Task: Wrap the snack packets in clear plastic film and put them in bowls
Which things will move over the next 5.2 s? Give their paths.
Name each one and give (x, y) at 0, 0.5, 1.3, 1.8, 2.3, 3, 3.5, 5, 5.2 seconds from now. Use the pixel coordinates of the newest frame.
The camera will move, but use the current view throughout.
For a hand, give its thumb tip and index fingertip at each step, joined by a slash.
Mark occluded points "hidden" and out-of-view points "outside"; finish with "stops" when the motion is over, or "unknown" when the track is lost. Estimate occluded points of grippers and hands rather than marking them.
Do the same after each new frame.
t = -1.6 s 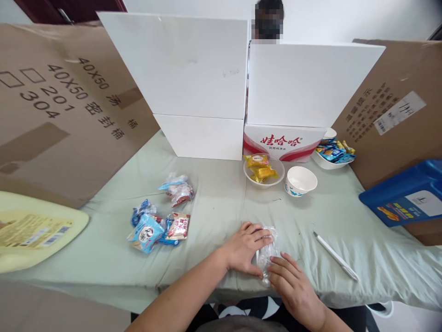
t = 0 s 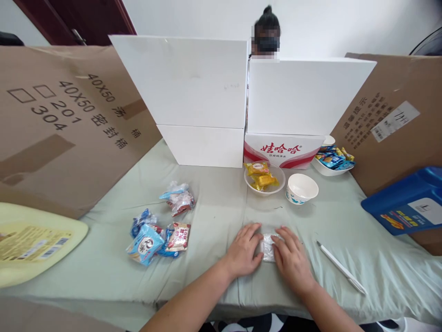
clear plastic film: (268, 247) (263, 255) hidden hidden hidden hidden hidden hidden hidden
clear plastic film: (175, 190) (175, 190) (175, 190) (175, 190) (177, 185) (265, 249) (262, 247) (264, 259) (263, 260)
blue snack packet: (173, 193) (173, 193) (173, 193) (173, 193) (176, 187) (264, 249) (261, 248) (258, 257) (257, 259)
white utility knife: (341, 267) (341, 267) (341, 267) (341, 267) (335, 266) (329, 270) (312, 256) (328, 260) (331, 261)
left hand: (260, 254)/(265, 239) (251, 245)/(262, 232) (257, 251)/(264, 241) (234, 227)/(240, 216) (171, 186)/(175, 181) (247, 259)/(261, 258) (247, 252)/(255, 253) (239, 244)/(240, 244) (234, 245)/(235, 247)
right hand: (274, 246)/(270, 236) (258, 295)/(256, 258) (289, 187)/(290, 185) (308, 201)/(306, 195) (319, 261)/(317, 250) (315, 257)/(307, 248) (297, 242)/(287, 239) (313, 250)/(311, 240) (287, 276)/(288, 251)

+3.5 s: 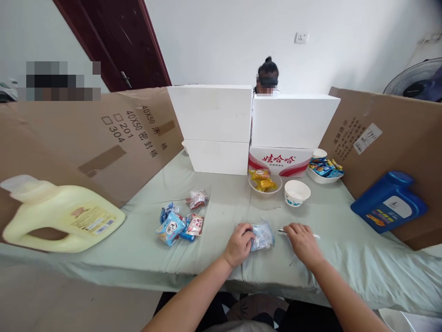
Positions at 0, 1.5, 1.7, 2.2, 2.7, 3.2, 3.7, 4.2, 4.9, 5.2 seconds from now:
clear plastic film: (262, 236) (263, 243) (262, 244) (255, 242) (263, 239) (262, 237) (264, 248) (261, 250) (244, 249) (246, 245)
blue snack packet: (261, 237) (258, 243) (258, 245) (260, 244) (263, 244) (260, 246) (263, 245) (262, 246) (247, 189) (270, 184)
white utility knife: (298, 233) (316, 245) stops
left hand: (249, 238)/(256, 239) (243, 229)/(244, 230) (239, 230)/(240, 234) (247, 258)/(251, 260) (254, 238)/(255, 229) (246, 241)/(250, 239) (256, 253)/(264, 250) (252, 256)/(262, 237) (243, 193)/(243, 184) (268, 183)/(266, 179)
right hand: (291, 233)/(283, 231) (304, 238)/(304, 233) (281, 256)/(282, 236) (276, 239)/(274, 241) (283, 237)/(278, 233) (274, 249)/(270, 240) (276, 285)/(278, 286) (278, 242)/(270, 239) (272, 243)/(267, 229) (273, 243)/(268, 229)

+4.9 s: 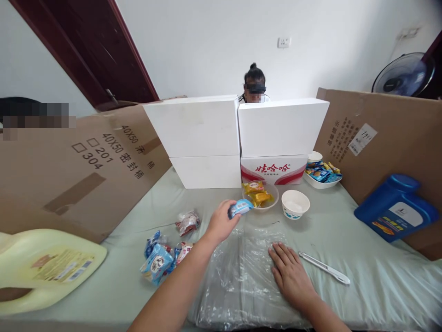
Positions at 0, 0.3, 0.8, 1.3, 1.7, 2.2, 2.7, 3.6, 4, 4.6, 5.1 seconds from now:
clear plastic film: (243, 279) (245, 273) (241, 279) (253, 282) (261, 278) (261, 283) (261, 269) (257, 266) (254, 264) (253, 263) (260, 266)
blue snack packet: (241, 207) (266, 199) (262, 202) stops
left hand: (236, 214)/(236, 203) (264, 199)/(261, 194) (274, 220)/(272, 216) (232, 251)/(236, 242) (242, 275)/(245, 254) (216, 326)/(229, 325) (223, 258)/(226, 250) (256, 281)/(261, 261) (255, 285)/(261, 259) (269, 286)/(270, 256) (249, 280)/(248, 250)
right hand: (275, 268)/(267, 251) (275, 267)/(268, 251) (276, 268)/(268, 251) (276, 265)/(273, 247) (276, 253)/(277, 234) (311, 330)/(295, 307) (300, 276)/(298, 259) (290, 262)/(292, 248) (289, 249)/(283, 243) (297, 249)/(289, 239) (272, 279)/(272, 248)

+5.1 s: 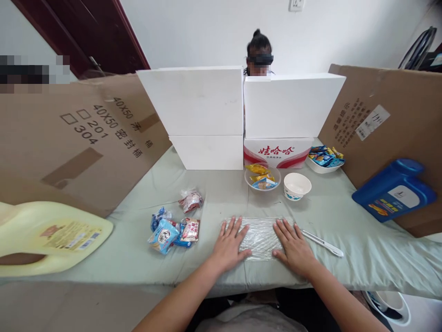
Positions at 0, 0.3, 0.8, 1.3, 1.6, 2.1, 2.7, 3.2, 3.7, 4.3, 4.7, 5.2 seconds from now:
clear plastic film: (260, 240) (257, 240) (260, 255) (262, 244) (262, 243) (260, 241) (259, 240) (273, 265) (272, 248) (266, 245) stops
left hand: (250, 251)/(249, 226) (224, 271)/(230, 254) (219, 267)/(226, 269) (228, 230)/(230, 228) (228, 232)/(230, 226) (227, 232)/(231, 230) (248, 253)/(244, 229) (271, 284)/(272, 267) (265, 291)/(268, 250) (267, 294)/(275, 274) (262, 245)/(266, 244) (262, 244)/(271, 238)
right hand: (271, 251)/(272, 225) (289, 272)/(284, 250) (299, 283)/(292, 276) (295, 243)/(293, 243) (294, 240)/(296, 245) (292, 234)/(294, 238) (270, 262)/(274, 234) (304, 297)/(295, 295) (277, 232)/(271, 223) (269, 229)/(264, 222) (269, 230)/(264, 223) (274, 258)/(270, 240)

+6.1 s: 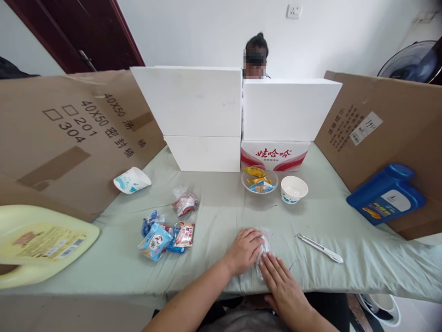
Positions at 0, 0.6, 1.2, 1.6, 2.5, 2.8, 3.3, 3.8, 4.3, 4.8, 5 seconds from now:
clear plastic film: (264, 251) (265, 244) (260, 244) (256, 243) (291, 186) hidden hidden hidden hidden hidden hidden
clear plastic film: (184, 201) (184, 201) (184, 201) (184, 201) (184, 201) (184, 201) (186, 203) (203, 198) (254, 239) (258, 244) (261, 242)
dark red snack packet: (184, 204) (184, 204) (184, 204) (184, 204) (184, 204) (184, 204) (186, 206) (204, 200) (254, 240) (258, 244) (261, 243)
white utility knife: (320, 248) (320, 248) (320, 248) (320, 248) (320, 248) (320, 248) (320, 248) (302, 246) (284, 244) (306, 245) (315, 249)
left hand: (260, 251)/(267, 243) (256, 254)/(268, 239) (259, 247)/(261, 237) (250, 241)/(256, 228) (242, 243)/(248, 238) (243, 247)/(249, 239) (190, 201)/(179, 184) (204, 199)/(205, 195) (257, 254)/(257, 239) (252, 244)/(255, 236) (253, 244)/(254, 242)
right hand: (270, 286)/(258, 264) (269, 256)/(260, 256) (264, 236)/(260, 229) (257, 260)/(253, 238) (289, 190)/(286, 189) (280, 193)/(282, 190) (308, 229)/(305, 226) unknown

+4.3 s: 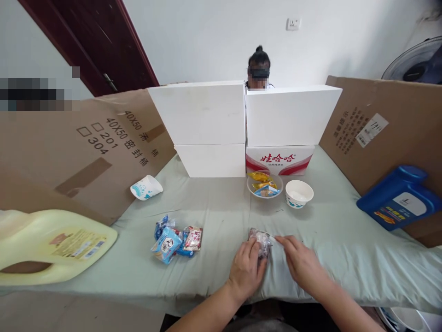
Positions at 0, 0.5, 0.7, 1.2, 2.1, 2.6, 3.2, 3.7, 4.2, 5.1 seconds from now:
clear plastic film: (260, 243) (265, 248) (267, 247) (267, 247) (263, 264) (257, 265) (247, 256) (248, 252) (250, 249) (251, 245)
dark red snack packet: (260, 244) (265, 249) (267, 248) (265, 248) (271, 251) (256, 232) (242, 183) hidden hidden (257, 184)
white utility knife: (290, 248) (314, 250) (324, 255) stops
left hand: (264, 259)/(264, 243) (259, 248)/(262, 240) (259, 248)/(260, 246) (239, 242)/(241, 230) (274, 266)/(275, 239) (252, 238)/(254, 221) (245, 181)/(241, 179) (261, 182)/(256, 175) unknown
right hand: (291, 253)/(275, 239) (316, 251)/(306, 243) (276, 252)/(274, 236) (301, 244)/(299, 234) (285, 248)/(278, 240) (275, 250)/(273, 235) stops

